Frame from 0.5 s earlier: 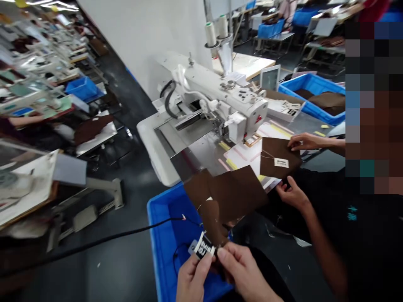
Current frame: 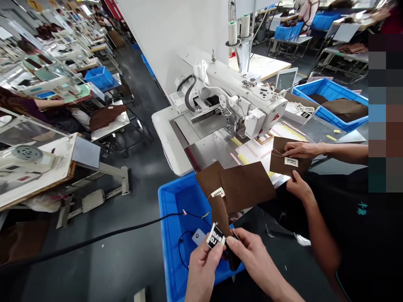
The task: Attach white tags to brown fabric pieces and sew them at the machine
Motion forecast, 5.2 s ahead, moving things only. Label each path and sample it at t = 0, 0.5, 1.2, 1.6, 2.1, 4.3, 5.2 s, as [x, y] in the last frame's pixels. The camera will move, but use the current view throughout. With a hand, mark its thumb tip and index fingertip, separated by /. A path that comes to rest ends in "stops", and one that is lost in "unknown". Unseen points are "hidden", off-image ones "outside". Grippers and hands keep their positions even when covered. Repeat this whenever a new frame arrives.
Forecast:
brown fabric piece: [224, 226] [223, 239] [216, 229] [211, 225] [217, 226] hidden [218, 237]
white tag with black lettering: [216, 237] [212, 246] [210, 248] [205, 242] [212, 246] hidden [210, 258]
thread snips with red cord: [234, 235] [235, 247] [231, 233] [227, 233] [228, 237] [238, 221] [224, 251]
left hand: [220, 241]/[225, 250] [218, 247]/[220, 260] [214, 243]/[222, 243] [210, 239]/[215, 240] [216, 242]/[224, 241] unknown
right hand: [230, 236]/[228, 244] [227, 245]/[235, 262] [236, 239]/[234, 252] [237, 234]/[234, 245] [230, 238]/[229, 263] [238, 228]/[233, 235] [229, 247]/[233, 276]

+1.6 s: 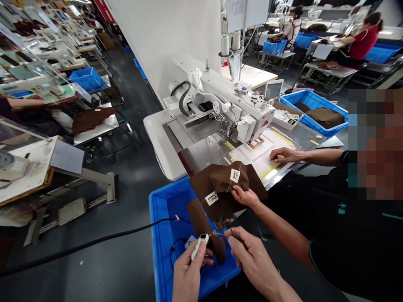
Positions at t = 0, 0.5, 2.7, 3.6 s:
brown fabric piece: [205, 228] [211, 228] hidden [213, 239]
white tag with black lettering: [200, 246] [206, 249] hidden [205, 261]
thread snips with red cord: [222, 234] [222, 238] [232, 222] [219, 252]
left hand: [204, 241]/[209, 244] [210, 245]/[219, 244] unknown
right hand: [231, 235]/[228, 246] [225, 238]/[224, 265] [232, 229]/[228, 236] [223, 247]/[228, 276]

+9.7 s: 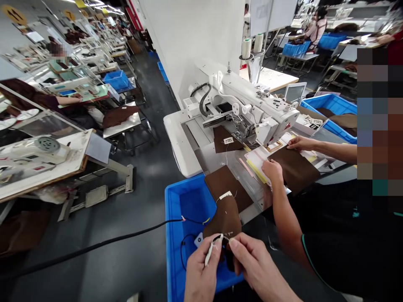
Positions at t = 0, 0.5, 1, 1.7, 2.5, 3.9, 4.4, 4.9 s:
brown fabric piece: [225, 225] [228, 225] [230, 224] [229, 223] [226, 230] [237, 237] [236, 231] [234, 234]
white tag with black lettering: [213, 248] [217, 249] [220, 253] [224, 255] [211, 244] [234, 208] [230, 203] [231, 206]
thread snips with red cord: [227, 241] [230, 238] [231, 237] [234, 237] [239, 223] [246, 244] [245, 239] [243, 248]
left hand: [219, 241]/[222, 234] [223, 242]/[227, 235] [224, 249]/[227, 238] [223, 253]/[229, 237] [220, 239]/[222, 234] [231, 208]/[232, 197] [231, 203]/[232, 201] [234, 205]/[232, 199]
right hand: [232, 236]/[234, 261] [233, 233]/[236, 259] [234, 233]/[238, 259] [234, 235]/[241, 261] [240, 229]/[232, 235] [239, 244]/[234, 240] [241, 230]/[241, 228] [238, 248]/[240, 253]

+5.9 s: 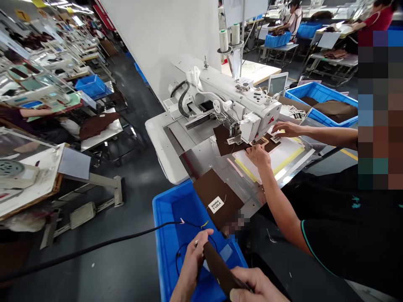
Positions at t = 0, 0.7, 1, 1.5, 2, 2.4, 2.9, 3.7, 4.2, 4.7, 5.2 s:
brown fabric piece: [220, 268] [245, 247] [242, 234] [239, 235] [244, 238] [232, 247] [225, 252] [225, 265] [222, 285] [224, 271] [223, 284]
white tag with black lettering: [220, 222] [223, 220] [230, 227] [230, 223] [239, 241] [209, 239] [193, 244] [207, 283] [171, 275] [209, 294] [175, 276]
thread snips with red cord: [244, 261] [251, 232] [251, 222] [285, 223] hidden hidden hidden hidden hidden hidden hidden
left hand: [205, 233]/[213, 235] [236, 221]/[232, 215] [235, 223]/[235, 226] [233, 218]/[228, 222] [242, 238]/[240, 240] [227, 231]/[222, 244] [206, 233]/[205, 233] [215, 270]/[217, 264] [188, 263]/[188, 276] [213, 282]/[217, 281] [184, 267]/[187, 273]

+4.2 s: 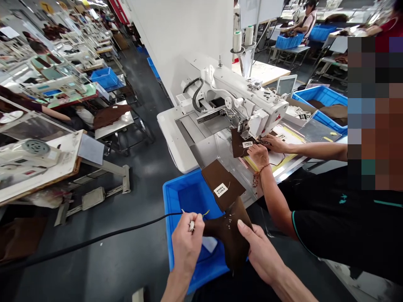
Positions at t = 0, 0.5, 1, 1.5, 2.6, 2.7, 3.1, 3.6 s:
white tag with black lettering: [191, 226] [220, 243] [194, 229] [156, 235] [193, 239] [202, 243] [217, 249] [197, 237]
left hand: [204, 220]/[204, 229] [224, 235]/[226, 236] [201, 224]/[202, 230] [160, 231]/[161, 231] [205, 228]/[205, 229] [211, 233]/[210, 228] [222, 239]/[227, 235] [208, 228]/[209, 222]
right hand: [239, 222]/[237, 237] [234, 232]/[234, 248] [239, 227]/[239, 246] [251, 223]/[241, 227] [242, 222]/[234, 217] [241, 222]/[233, 218] [238, 223]/[231, 222] [244, 242]/[249, 248]

